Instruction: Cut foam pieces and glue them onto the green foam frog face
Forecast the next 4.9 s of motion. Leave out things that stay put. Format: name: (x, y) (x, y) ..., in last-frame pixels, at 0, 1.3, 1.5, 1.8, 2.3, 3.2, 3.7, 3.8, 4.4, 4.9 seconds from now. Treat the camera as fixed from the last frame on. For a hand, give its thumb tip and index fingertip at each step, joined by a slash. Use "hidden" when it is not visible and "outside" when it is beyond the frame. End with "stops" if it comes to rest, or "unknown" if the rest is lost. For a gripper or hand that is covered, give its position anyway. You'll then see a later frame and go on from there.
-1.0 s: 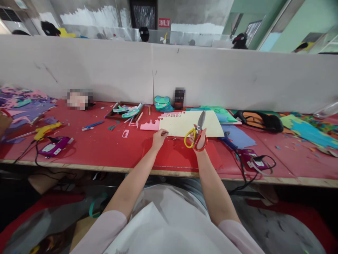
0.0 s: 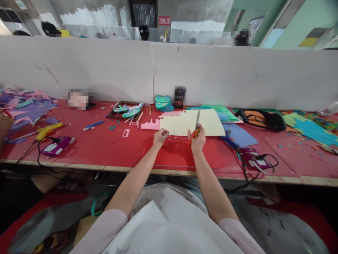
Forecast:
scissors with red and yellow handles: hidden (189, 128) (186, 129) (185, 130) (192, 127) (189, 126) (193, 127) (192, 127) (186, 133) (184, 135)
small pale yellow foam piece: (167, 133) (166, 133) (167, 133) (167, 133) (167, 133) (177, 126) (180, 128) (179, 128) (177, 136) (173, 134)
left hand: (167, 134)/(168, 133) (167, 134)/(169, 133) (167, 134)/(169, 133) (167, 134)/(168, 133) (167, 134)/(168, 133) (175, 124)/(173, 124) (180, 129)/(178, 129) (179, 129)/(177, 129) (176, 135)/(175, 138) (174, 133)/(173, 136)

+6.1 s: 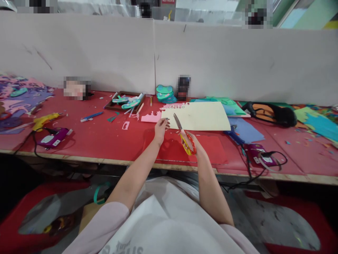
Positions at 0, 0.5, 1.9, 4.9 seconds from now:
small pale yellow foam piece: (167, 121) (170, 121) (176, 115) (178, 114)
left hand: (168, 120)/(168, 120) (171, 120)/(170, 120) (176, 113)/(177, 116) (176, 114)/(178, 115)
right hand: (181, 130)/(181, 137) (177, 132)/(179, 136) (177, 133)/(177, 125) unknown

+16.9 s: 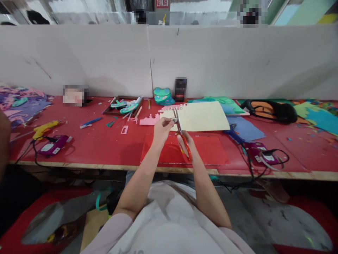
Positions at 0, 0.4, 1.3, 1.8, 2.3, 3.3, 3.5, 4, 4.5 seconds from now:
scissors with red and yellow handles: hidden (180, 131) (181, 133) (181, 133) (181, 134) (181, 134) (181, 134) (187, 130) (192, 133)
small pale yellow foam piece: (175, 120) (174, 120) (173, 122) (173, 123) (173, 124) (172, 123) (172, 123) (171, 123) (175, 129)
left hand: (176, 120)/(172, 122) (175, 120)/(171, 122) (174, 122)/(171, 124) (174, 123)/(171, 124) (174, 123)/(172, 125) (173, 124)/(171, 125) (173, 124)/(171, 125) (173, 123)/(169, 123) (175, 129)/(173, 127)

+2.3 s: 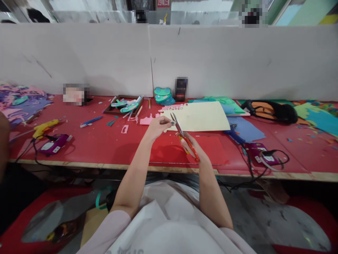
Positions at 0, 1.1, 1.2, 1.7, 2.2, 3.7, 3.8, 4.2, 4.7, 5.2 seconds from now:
scissors with red and yellow handles: (182, 133) (182, 134) (182, 134) (188, 130) (192, 133) (188, 135) (189, 135) (193, 135) (190, 134) (188, 135)
small pale yellow foam piece: (173, 123) (173, 123) (173, 123) (172, 123) (175, 129) (180, 133) (177, 131) (178, 131) (182, 132) (179, 132)
left hand: (174, 123)/(172, 124) (174, 124)/(172, 124) (173, 124)/(172, 124) (173, 122)/(169, 122) (175, 128)/(173, 127) (180, 134)/(178, 133) (176, 131)/(176, 131) (179, 131)/(179, 133) (180, 132)/(181, 132) (179, 133)/(178, 132)
right hand: (181, 139)/(178, 136) (180, 139)/(178, 137) (180, 139)/(178, 137) (185, 130)/(185, 135) (192, 127)/(188, 134) (180, 135)/(183, 137) unknown

